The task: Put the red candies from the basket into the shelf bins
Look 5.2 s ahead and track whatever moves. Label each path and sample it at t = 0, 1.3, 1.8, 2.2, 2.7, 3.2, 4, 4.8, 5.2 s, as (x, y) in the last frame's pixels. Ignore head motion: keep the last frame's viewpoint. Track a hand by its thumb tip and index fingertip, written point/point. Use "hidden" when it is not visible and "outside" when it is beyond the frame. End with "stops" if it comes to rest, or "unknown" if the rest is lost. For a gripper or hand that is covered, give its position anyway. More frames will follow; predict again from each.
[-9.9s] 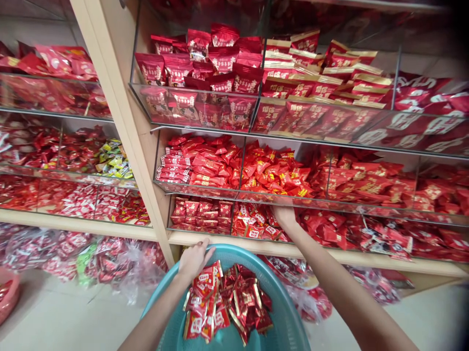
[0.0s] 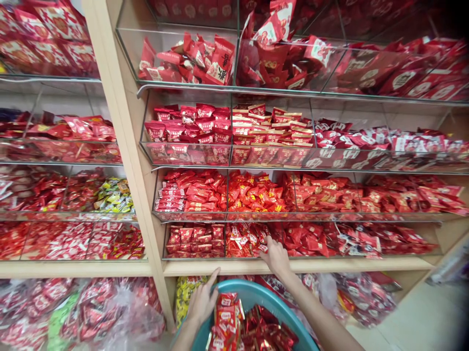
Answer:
red and white candy packet: hidden hidden hidden hidden (237, 286) (228, 316) (229, 320) (229, 320) hidden
red and white candy packet: hidden hidden hidden hidden hidden hidden hidden (250, 233) (236, 336)
right hand: (264, 250)/(266, 242) (239, 325)/(233, 304) (257, 243)/(257, 235) (254, 244)/(255, 236) (243, 291)/(238, 273) (233, 328)/(222, 305) (244, 232)/(249, 225) (246, 234)/(251, 228) (244, 350)/(235, 327)

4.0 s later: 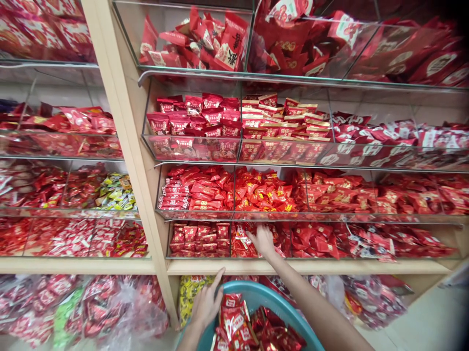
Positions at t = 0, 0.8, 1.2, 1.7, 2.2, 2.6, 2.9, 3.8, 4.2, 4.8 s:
teal plastic basket: (253, 327) (253, 330) (258, 338) (259, 338) (258, 334) (257, 330) (249, 324) (252, 324) (256, 331) (259, 339)
red and white candy packet: hidden (257, 233) (242, 340) (240, 329) (240, 329) (240, 329) (240, 329) (240, 329) (240, 329) hidden
red and white candy packet: hidden hidden hidden hidden hidden hidden hidden (249, 235) (254, 286) (235, 323)
right hand: (249, 231)/(255, 225) (253, 234)/(257, 227) outside/(241, 330) outside outside/(242, 345) (250, 244)/(248, 236) (240, 234)/(245, 230) (249, 236)/(255, 230) (257, 289)/(259, 275) (239, 335)/(236, 317)

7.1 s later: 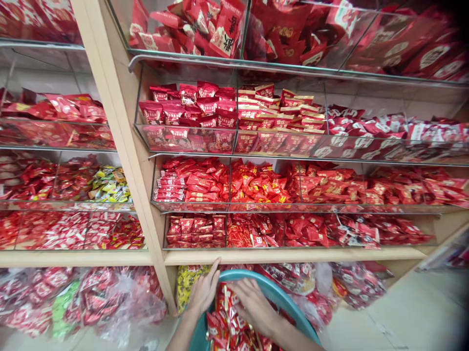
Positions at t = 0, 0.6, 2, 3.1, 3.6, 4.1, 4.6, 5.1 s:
red and white candy packet: (229, 297) (220, 305) hidden hidden hidden hidden hidden hidden
red and white candy packet: hidden hidden hidden (261, 230) (233, 329) (231, 335) hidden hidden
right hand: (240, 304)/(226, 288) (223, 311)/(219, 300) (268, 234)/(270, 232) (267, 228)/(266, 234) (234, 320)/(241, 330) (241, 326)/(237, 332) (268, 237)/(270, 235) (267, 236)/(269, 238)

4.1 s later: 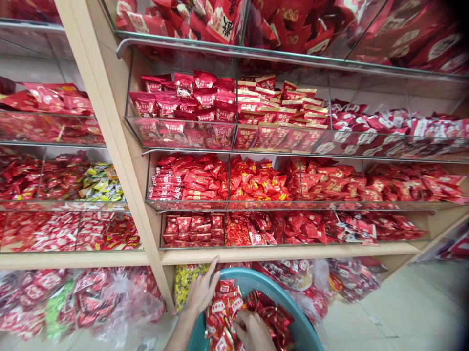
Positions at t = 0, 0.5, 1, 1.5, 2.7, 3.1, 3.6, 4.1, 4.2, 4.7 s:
red and white candy packet: hidden hidden (264, 230) (235, 317) (239, 320) (239, 320) hidden hidden hidden hidden
red and white candy packet: hidden hidden hidden hidden (264, 230) (267, 230) (231, 296) hidden hidden hidden
right hand: (240, 324)/(236, 330) (267, 235)/(269, 233) (266, 234)/(268, 236) (235, 310)/(240, 317) (262, 234)/(267, 226) (266, 231)/(269, 225) (231, 304)/(225, 290) (230, 286)/(221, 280) (241, 262)/(232, 256) (259, 238)/(256, 231)

